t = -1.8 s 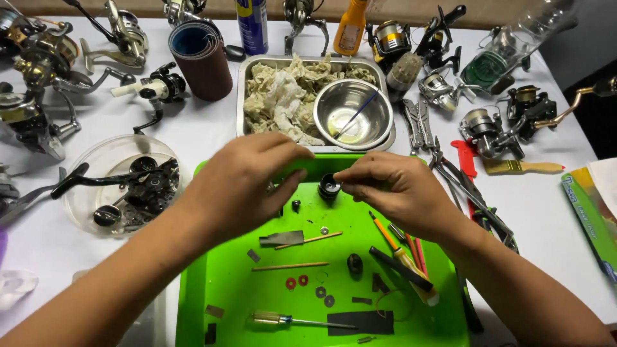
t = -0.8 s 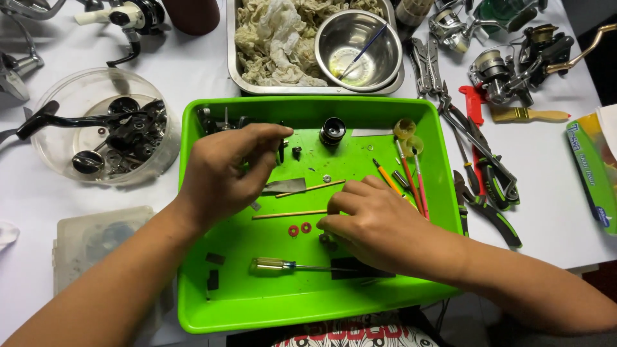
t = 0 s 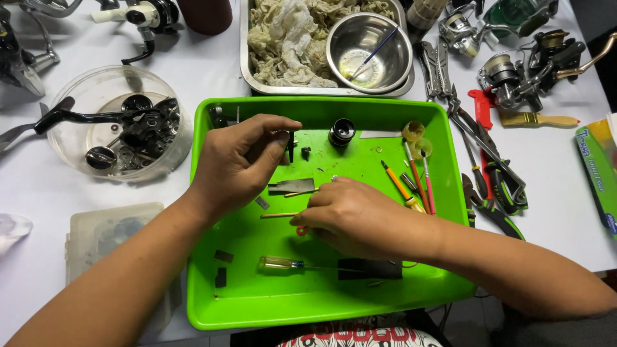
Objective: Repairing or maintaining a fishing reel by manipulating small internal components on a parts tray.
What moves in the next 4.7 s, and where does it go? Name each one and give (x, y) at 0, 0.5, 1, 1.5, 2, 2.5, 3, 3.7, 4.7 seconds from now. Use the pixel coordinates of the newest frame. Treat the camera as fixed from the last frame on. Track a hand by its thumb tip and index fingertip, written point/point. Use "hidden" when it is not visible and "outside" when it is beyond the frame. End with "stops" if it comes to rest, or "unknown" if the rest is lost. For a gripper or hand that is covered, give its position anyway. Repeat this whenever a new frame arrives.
red washer: hidden hidden (331, 99) (326, 121) (331, 120) (326, 122) (326, 124) hidden hidden
red washer: (301, 231) (308, 198) (316, 161) (326, 120) (333, 120) (326, 120) (326, 123) hidden hidden
left hand: (282, 140)/(297, 127) (279, 139)/(295, 128) (326, 114)/(334, 87) (316, 122)/(324, 117) (314, 124)/(320, 129) (312, 124)/(321, 126) (320, 128)/(327, 127) (322, 131)/(320, 131) (322, 137)/(330, 132)
right hand: (310, 229)/(297, 224) (314, 227)/(317, 229) (339, 106)/(331, 85) (333, 124)/(328, 98) (340, 123)/(332, 102) (336, 130)/(329, 110) (333, 133)/(326, 112) (333, 133)/(321, 116) (324, 130)/(319, 123)

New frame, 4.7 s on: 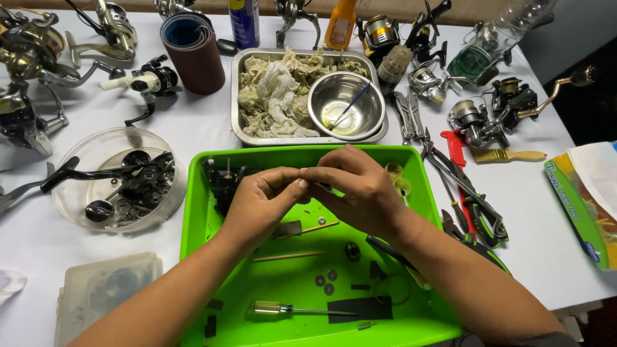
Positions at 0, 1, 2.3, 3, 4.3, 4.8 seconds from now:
red washer: hidden hidden hidden (281, 149) (258, 133) (266, 140)
crumpled white tissue: (277, 88) (277, 88) (277, 88) (277, 88) (273, 149) (275, 149)
left hand: (305, 184)/(312, 178) (304, 173)/(311, 179) (322, 252)/(322, 249) (273, 154)/(275, 147) (259, 139)/(254, 128) (265, 146)/(261, 135)
right hand: (306, 179)/(300, 173) (311, 180)/(306, 171) (353, 212)/(344, 208) (294, 149)/(284, 117) (273, 130)/(265, 125) (271, 143)/(270, 135)

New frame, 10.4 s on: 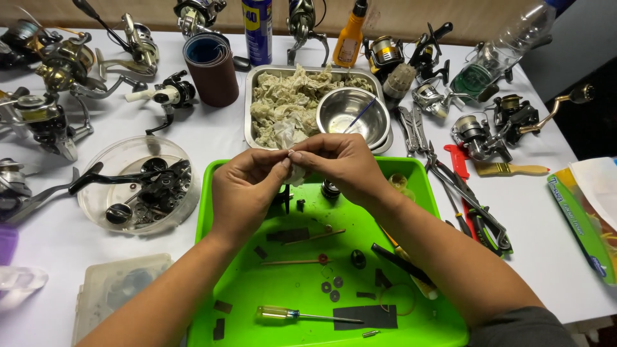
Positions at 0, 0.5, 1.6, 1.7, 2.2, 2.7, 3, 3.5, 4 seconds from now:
red washer: (288, 157) hidden (283, 153) (284, 154) (313, 170) (326, 131) (319, 95) (319, 134) (314, 181)
crumpled white tissue: (291, 154) (292, 156) (274, 110) stops
left hand: (290, 161)/(289, 152) (294, 165)/(292, 157) (284, 158)/(280, 145) (286, 160)/(281, 145) (315, 181)/(311, 165) (327, 145)/(323, 128) (323, 107)/(313, 93) (325, 149)/(315, 126) (317, 194)/(316, 174)
right hand: (292, 157)/(290, 150) (293, 157)/(292, 155) (323, 112)/(314, 99) (346, 97)/(335, 84) (406, 119)/(395, 104) (391, 155)/(386, 149) (373, 165)/(372, 159) (378, 198)/(374, 188) (330, 260)/(330, 259)

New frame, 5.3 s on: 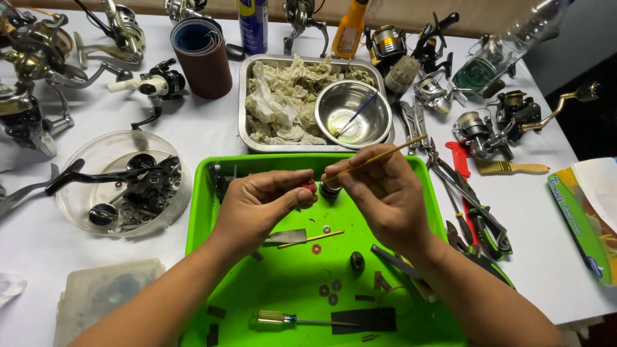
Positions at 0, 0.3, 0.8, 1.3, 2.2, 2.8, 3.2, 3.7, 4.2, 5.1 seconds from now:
pointed wooden stick: (374, 159) (373, 165) (369, 174) (369, 176) stops
right hand: (344, 181)/(352, 168) (343, 185)/(353, 170) (339, 190)/(348, 179) (339, 190)/(348, 182) (338, 193)/(350, 187) (338, 195)/(348, 189) stops

